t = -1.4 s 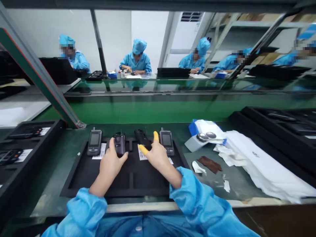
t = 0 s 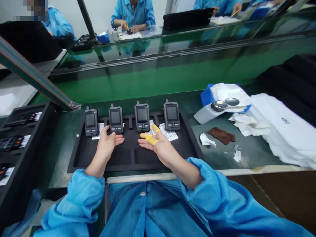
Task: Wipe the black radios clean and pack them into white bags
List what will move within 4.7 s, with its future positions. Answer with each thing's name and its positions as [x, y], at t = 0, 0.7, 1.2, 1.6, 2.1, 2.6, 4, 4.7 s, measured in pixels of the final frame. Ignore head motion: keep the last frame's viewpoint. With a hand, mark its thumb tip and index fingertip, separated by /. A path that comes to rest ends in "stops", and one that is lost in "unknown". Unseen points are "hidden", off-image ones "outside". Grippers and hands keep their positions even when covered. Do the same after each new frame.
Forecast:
white wiping cloth: [247, 122] [247, 122] [246, 120] [255, 124] [170, 138] [171, 146] [168, 113] [165, 109]
left hand: [114, 133]/[108, 126] [167, 153]/[159, 137] unknown
right hand: [147, 137]/[151, 124] [214, 143]/[207, 139] [242, 128]/[235, 123] [274, 125]/[273, 125] [183, 138]/[177, 124] [177, 145]/[171, 125] [173, 114]/[170, 115] [175, 108]/[172, 112]

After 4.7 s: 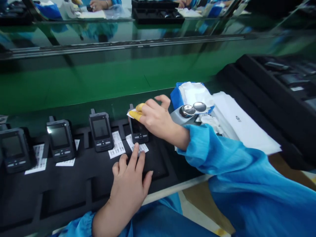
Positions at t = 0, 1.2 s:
white wiping cloth: [131, 114] [147, 140]
right hand: [139, 117]/[137, 120] [153, 137]/[148, 142]

